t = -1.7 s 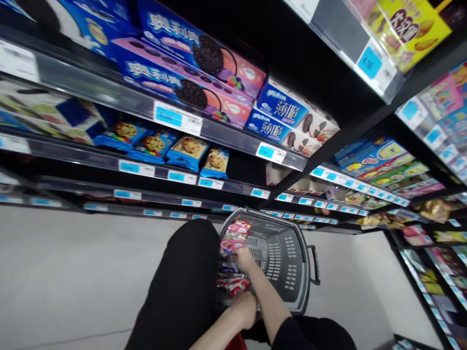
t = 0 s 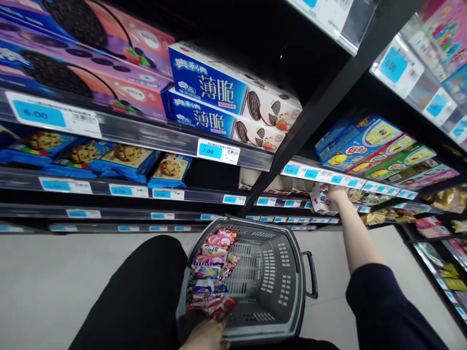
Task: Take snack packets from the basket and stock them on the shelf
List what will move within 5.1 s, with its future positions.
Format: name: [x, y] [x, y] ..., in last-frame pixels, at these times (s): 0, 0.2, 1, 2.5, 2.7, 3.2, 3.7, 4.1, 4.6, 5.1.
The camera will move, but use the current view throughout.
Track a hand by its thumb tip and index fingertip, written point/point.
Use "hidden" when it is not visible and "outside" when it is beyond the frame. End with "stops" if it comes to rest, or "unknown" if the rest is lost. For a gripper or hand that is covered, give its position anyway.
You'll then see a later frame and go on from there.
blue and white candy packet: hidden hidden [257, 309] [260, 328] [266, 324] [256, 316] [259, 310] [254, 319] [257, 309] [254, 313]
cardboard candy display box: [323, 200] [324, 200] [333, 203] stops
left hand: [224, 346]/[227, 331] [223, 343]/[227, 329] [239, 327]/[240, 298] [244, 320]/[241, 310] [242, 326]/[249, 312] [241, 309]/[230, 327] [240, 308]/[235, 321] [240, 311]/[231, 298] [240, 313]/[235, 310] [238, 316]/[233, 293]
right hand: [325, 188]/[328, 184] [331, 190]/[333, 188] [278, 330]/[275, 305] [278, 318]/[280, 315] [288, 321]/[282, 318] [275, 319]/[281, 332] [276, 316]/[278, 329] [276, 321]/[272, 307] [274, 313]/[272, 307] [277, 323]/[279, 302]

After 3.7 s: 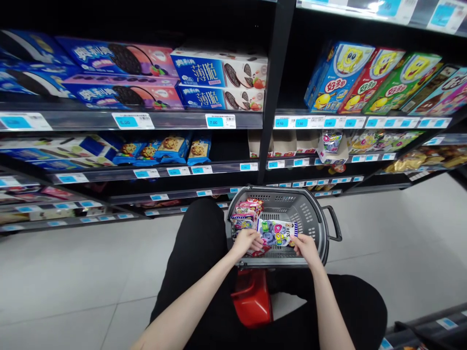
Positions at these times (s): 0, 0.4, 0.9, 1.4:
left hand: [262, 231]/[260, 239] [262, 232]/[256, 228] [261, 233]/[259, 233] [260, 234]/[256, 225]
right hand: [290, 236]/[294, 245] [289, 237]/[287, 232] [288, 235]/[288, 233] [290, 238]/[292, 227]

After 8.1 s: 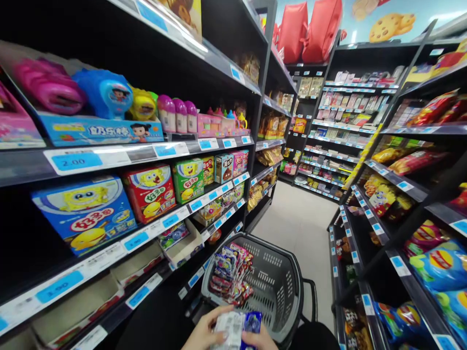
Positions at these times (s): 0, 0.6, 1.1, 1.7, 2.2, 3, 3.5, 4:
blue and white candy packet: [237, 331] [245, 315] [241, 321] [247, 320] [245, 322] [250, 313] [247, 318] [249, 321]
left hand: [228, 336]/[235, 306] [238, 315]/[237, 305] [235, 315]/[236, 309] [232, 317]/[234, 310] [231, 313]/[224, 326] [233, 319]/[238, 308] [230, 312]/[225, 331] [229, 311]/[233, 309]
right hand: [245, 335]/[236, 321] [255, 317]/[257, 303] [254, 333]/[255, 311] [261, 318]/[261, 316] [258, 312]/[262, 323] [271, 315]/[268, 310] [261, 316]/[267, 332] [270, 310]/[264, 311]

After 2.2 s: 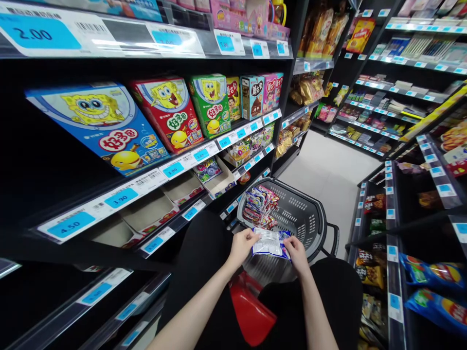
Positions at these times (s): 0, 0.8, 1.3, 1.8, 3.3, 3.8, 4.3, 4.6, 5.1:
blue and white candy packet: hidden hidden hidden hidden hidden hidden [227, 195] [264, 228] [279, 236]
left hand: [260, 235]/[254, 242] [262, 240]/[266, 233] [259, 234]/[255, 246] [258, 234]/[261, 232] unknown
right hand: [284, 239]/[287, 246] [297, 243]/[293, 240] [286, 242]/[290, 252] [295, 239]/[288, 239] [238, 196]/[240, 197] [199, 171]/[195, 167] [236, 195]/[227, 199] [277, 226]/[269, 221] [289, 241]/[289, 230]

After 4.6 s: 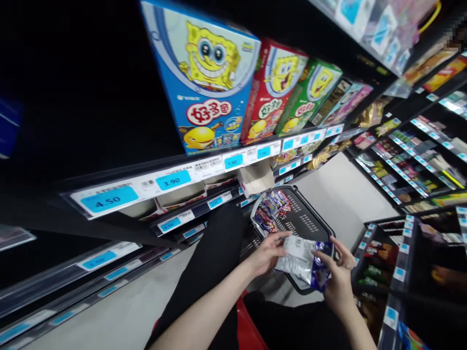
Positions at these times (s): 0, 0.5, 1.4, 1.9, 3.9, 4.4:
blue and white candy packet: [304, 262] [310, 272] [305, 275] [316, 279] [257, 215] hidden
left hand: [288, 256]/[290, 233] [300, 268]/[299, 256] [296, 259]/[293, 257] [296, 271]/[301, 266] unknown
right hand: [319, 265]/[313, 255] [323, 285]/[321, 268] [319, 276]/[318, 283] [334, 290]/[331, 286] [257, 216]/[260, 212] unknown

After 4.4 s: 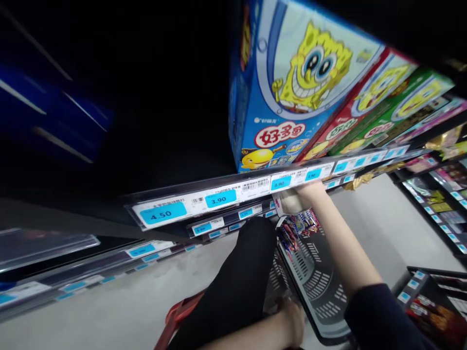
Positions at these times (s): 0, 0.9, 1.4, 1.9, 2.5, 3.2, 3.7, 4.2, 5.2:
blue and white candy packet: hidden [329, 254] [350, 324] [333, 318] [336, 335] [354, 349] [343, 316] [340, 313] [334, 318]

